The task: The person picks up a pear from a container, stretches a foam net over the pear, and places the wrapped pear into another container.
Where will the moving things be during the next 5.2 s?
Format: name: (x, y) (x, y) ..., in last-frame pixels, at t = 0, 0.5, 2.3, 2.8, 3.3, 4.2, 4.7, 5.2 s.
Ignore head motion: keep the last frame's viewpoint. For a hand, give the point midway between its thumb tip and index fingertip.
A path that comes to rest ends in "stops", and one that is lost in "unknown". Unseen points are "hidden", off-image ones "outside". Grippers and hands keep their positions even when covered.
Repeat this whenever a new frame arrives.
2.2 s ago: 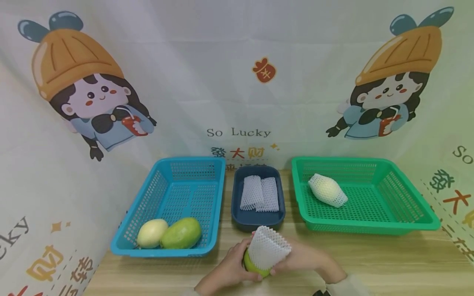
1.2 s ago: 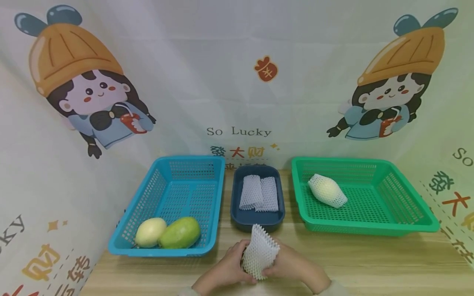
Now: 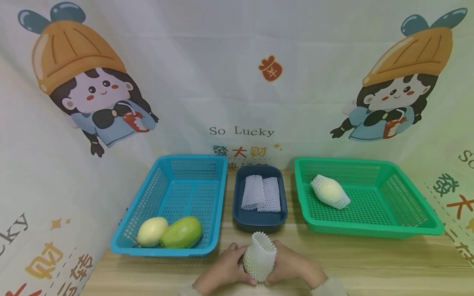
green pear: (258, 264) (258, 263) (273, 260) (271, 260) stops
white foam net: (260, 258) (260, 257) (265, 263) (265, 263) (267, 263) (269, 263) stops
left hand: (249, 257) (249, 255) (239, 261) stops
right hand: (255, 259) (252, 256) (275, 252) (274, 255) (277, 253) (276, 246) (278, 248) (282, 246)

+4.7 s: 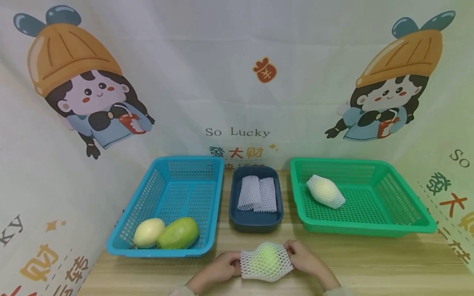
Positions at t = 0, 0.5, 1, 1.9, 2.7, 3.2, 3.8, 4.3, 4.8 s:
green pear: (266, 261) (266, 259) (267, 258) (263, 258) (265, 257) (271, 247) (293, 217) (321, 189) (322, 198)
white foam net: (266, 262) (267, 260) (268, 260) (261, 260) (262, 257) (269, 248) (290, 216) (318, 189) (320, 199)
left hand: (239, 260) (237, 260) (238, 258) (240, 255) (236, 245) (215, 238) (204, 243) stops
right hand: (275, 248) (278, 246) (277, 240) (256, 256) (258, 247) (261, 240) (279, 212) (304, 187) (309, 196)

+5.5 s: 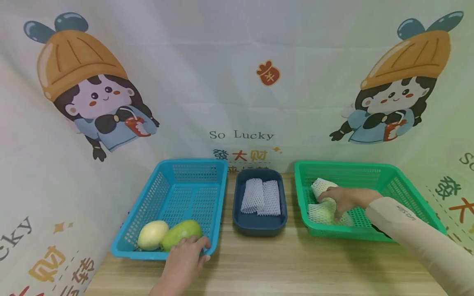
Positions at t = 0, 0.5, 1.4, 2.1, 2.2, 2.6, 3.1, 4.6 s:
left hand: (207, 246) (207, 246) (207, 246) (207, 246) (207, 246) (207, 246) (199, 234) (191, 215)
right hand: (314, 208) (313, 206) (298, 205) (303, 223) stops

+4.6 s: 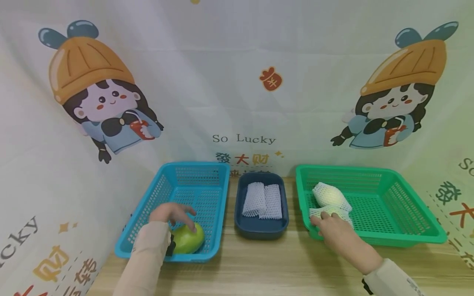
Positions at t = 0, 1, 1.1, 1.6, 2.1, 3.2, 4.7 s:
large green pear: (185, 238) (188, 236) (189, 235) (191, 226) (190, 209) (242, 217) (277, 266)
left hand: (194, 217) (196, 222) (197, 221) (199, 211) (198, 196) (247, 207) (281, 259)

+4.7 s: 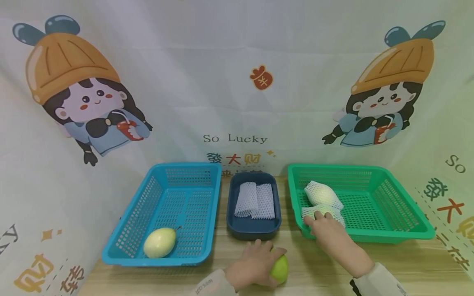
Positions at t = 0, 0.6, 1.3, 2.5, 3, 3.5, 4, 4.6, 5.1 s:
white foam net: (247, 199) (247, 199) (247, 199) (247, 199) (247, 199) (244, 199) (246, 198) (254, 183) (267, 194)
left hand: (274, 260) (272, 249) (251, 225) (246, 225) stops
right hand: (299, 224) (299, 224) (299, 223) (254, 198) (245, 196) (242, 198) (245, 194) (253, 183) (268, 195)

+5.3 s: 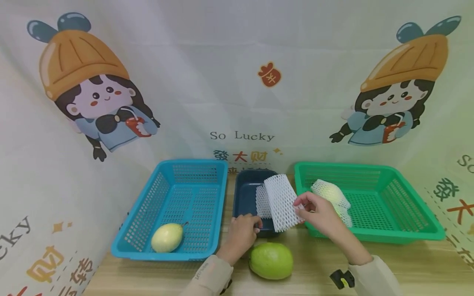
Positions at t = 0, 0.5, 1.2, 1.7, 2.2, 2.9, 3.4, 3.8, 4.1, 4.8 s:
white foam net: (283, 202) (304, 241) (309, 260) (316, 259) (325, 271) (321, 267) (318, 270) (314, 270) (310, 274) (314, 267)
left hand: (252, 222) (253, 222) (257, 221) (268, 248) (265, 251) stops
right hand: (285, 203) (310, 240) (314, 255) (320, 252) (326, 256) (318, 249) (307, 252) (304, 253) (300, 258) (308, 249)

